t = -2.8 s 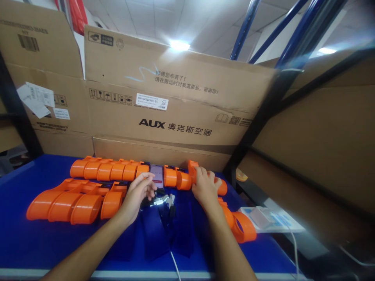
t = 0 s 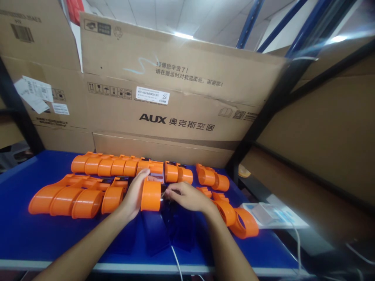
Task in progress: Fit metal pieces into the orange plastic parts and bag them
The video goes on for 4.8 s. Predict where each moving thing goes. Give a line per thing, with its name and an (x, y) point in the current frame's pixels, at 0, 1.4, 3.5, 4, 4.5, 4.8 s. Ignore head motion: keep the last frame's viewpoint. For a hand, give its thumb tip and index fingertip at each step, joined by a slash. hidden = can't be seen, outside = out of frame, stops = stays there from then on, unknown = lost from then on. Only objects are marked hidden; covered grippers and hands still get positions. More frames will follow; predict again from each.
orange tape dispenser body: (151, 190) (151, 191) (152, 193) (157, 196) stops
left hand: (149, 168)/(156, 179) (149, 169)/(156, 178) (151, 170)/(154, 177) (157, 174)/(158, 174) stops
right hand: (166, 192)/(167, 199) (165, 196)/(165, 202) (180, 170)/(177, 165) (181, 168)/(180, 165) (181, 168)/(179, 165) (180, 169)/(176, 163)

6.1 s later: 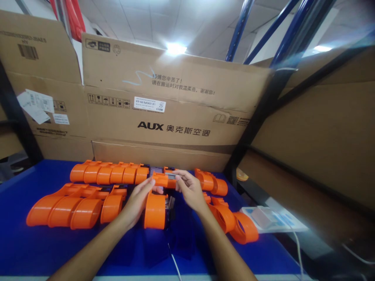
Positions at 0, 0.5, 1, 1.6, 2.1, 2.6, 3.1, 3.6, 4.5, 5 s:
silver metal blade: (172, 176) (169, 171) (167, 170) (163, 172) (158, 169) (157, 169) (157, 169) (157, 169) (158, 170) (160, 172)
black roller: hidden hidden hidden hidden hidden hidden hidden hidden (171, 184) (174, 176)
left hand: (155, 179)/(161, 189) (150, 177)/(148, 168) (153, 178)/(150, 167) (157, 182)/(153, 169) (151, 177)/(150, 169) (150, 177)/(149, 169) (151, 177)/(150, 169) (150, 177)/(150, 169) (152, 178)/(152, 173) (156, 182)/(155, 173)
right hand: (176, 176)/(172, 172) (178, 173)/(176, 170) (177, 177)/(174, 170) (171, 182)/(165, 179) (173, 205)/(174, 204) (171, 209)/(172, 210) (174, 216)/(171, 211) (171, 212)/(171, 204) (176, 185)/(175, 181) (179, 179)/(179, 174)

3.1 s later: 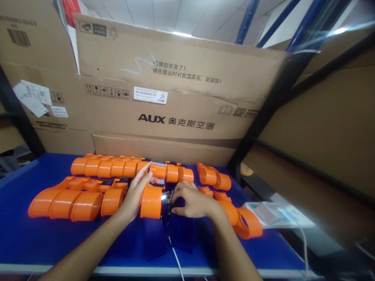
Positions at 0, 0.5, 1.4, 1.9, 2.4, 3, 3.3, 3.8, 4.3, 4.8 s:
orange tape dispenser body: (152, 197) (151, 196) (153, 198) (160, 202) (159, 211) (154, 210) stops
silver metal blade: (158, 163) (158, 164) (159, 164) (161, 167) (162, 172) (158, 171) stops
black roller: hidden hidden (173, 179) (175, 170) (164, 177) (158, 176) stops
small blue plastic side plate: hidden hidden hidden hidden hidden hidden hidden hidden (181, 177) (173, 176)
left hand: (151, 172)/(151, 163) (151, 171)/(151, 164) (152, 173)/(153, 167) (157, 177)/(156, 168) (163, 184)/(160, 173) (159, 181)/(156, 176) (158, 180)/(155, 175) (158, 180)/(155, 176) (160, 181)/(158, 177) (160, 181)/(158, 176)
right hand: (175, 210)/(173, 205) (172, 206)/(172, 199) (177, 180)/(176, 176) (180, 174)/(181, 168) (171, 179)/(170, 176) (172, 206)/(173, 198) (176, 230)/(174, 208) (175, 222)/(174, 209) (179, 178)/(179, 179) (171, 179)/(174, 177)

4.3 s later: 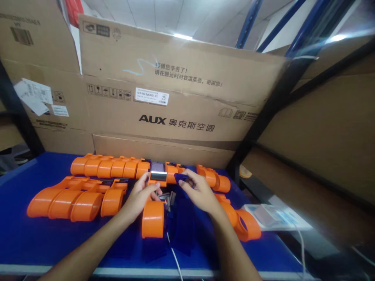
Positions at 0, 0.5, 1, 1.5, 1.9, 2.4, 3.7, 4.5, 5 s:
orange tape dispenser body: (154, 212) (155, 212) (155, 211) (156, 211) (155, 211) (156, 211) (156, 213) (150, 205) (152, 203)
small blue plastic side plate: (181, 178) (173, 177) (170, 177) (168, 181) (166, 183) (165, 184) (161, 181) (145, 173) (148, 174)
left hand: (160, 182)/(158, 178) (160, 182)/(158, 177) (159, 180)/(156, 176) (159, 180)/(157, 177) (160, 181)/(158, 177) (161, 181)/(158, 175) (163, 182)/(166, 178) (143, 167)/(159, 178) (145, 170)/(155, 171)
right hand: (179, 179)/(179, 180) (171, 180)/(174, 178) (172, 180)/(167, 171) (168, 183)/(171, 184) (167, 186)/(170, 189) (166, 186)/(169, 190) (165, 181)/(171, 180) (165, 210)/(171, 215) (168, 185)/(169, 186)

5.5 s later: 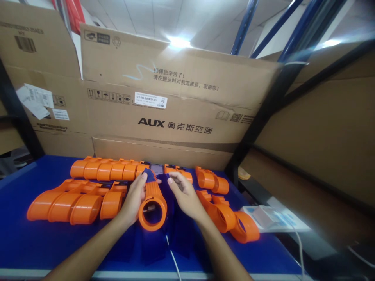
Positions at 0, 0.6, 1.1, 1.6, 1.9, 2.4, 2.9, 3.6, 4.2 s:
orange tape dispenser body: (152, 203) (160, 198) (166, 198) (164, 196) (158, 189) (159, 182) (159, 182) (165, 203) (155, 190)
black roller: hidden hidden hidden hidden hidden hidden hidden (160, 172) (144, 163)
small blue plastic side plate: (149, 176) (153, 181) (154, 184) (152, 188) hidden hidden hidden hidden hidden
left hand: (147, 173)/(155, 172) (154, 179)/(152, 171) (156, 184)/(153, 171) (153, 186)/(150, 170) (152, 185)/(151, 168) (156, 185)/(150, 173) (156, 185)/(149, 174) (154, 186)/(156, 173) (141, 170)/(141, 171)
right hand: (168, 179)/(167, 175) (168, 184)/(168, 173) (167, 187)/(164, 176) (165, 190)/(164, 173) (162, 195)/(165, 173) (162, 196)/(163, 174) (161, 196)/(164, 174) (177, 181)/(173, 195) (163, 200)/(161, 175)

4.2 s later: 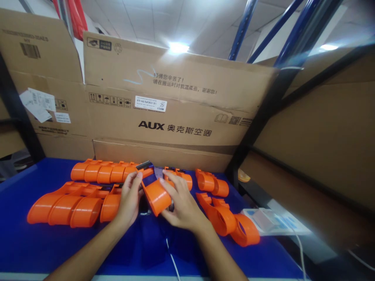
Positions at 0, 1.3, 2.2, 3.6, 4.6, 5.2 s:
orange tape dispenser body: (155, 193) (198, 177) stops
orange tape dispenser body: (220, 217) (220, 217) (210, 216) hidden (152, 205) (153, 210)
silver metal blade: hidden hidden hidden hidden (169, 192) (173, 177)
left hand: (141, 172)/(141, 173) (149, 179)/(151, 177) (155, 184)/(157, 186) unknown
right hand: (163, 203)/(160, 178) (202, 188)/(198, 169) (210, 206)/(213, 199) (173, 183)/(174, 188) (173, 189)/(174, 191) (176, 172)/(176, 172)

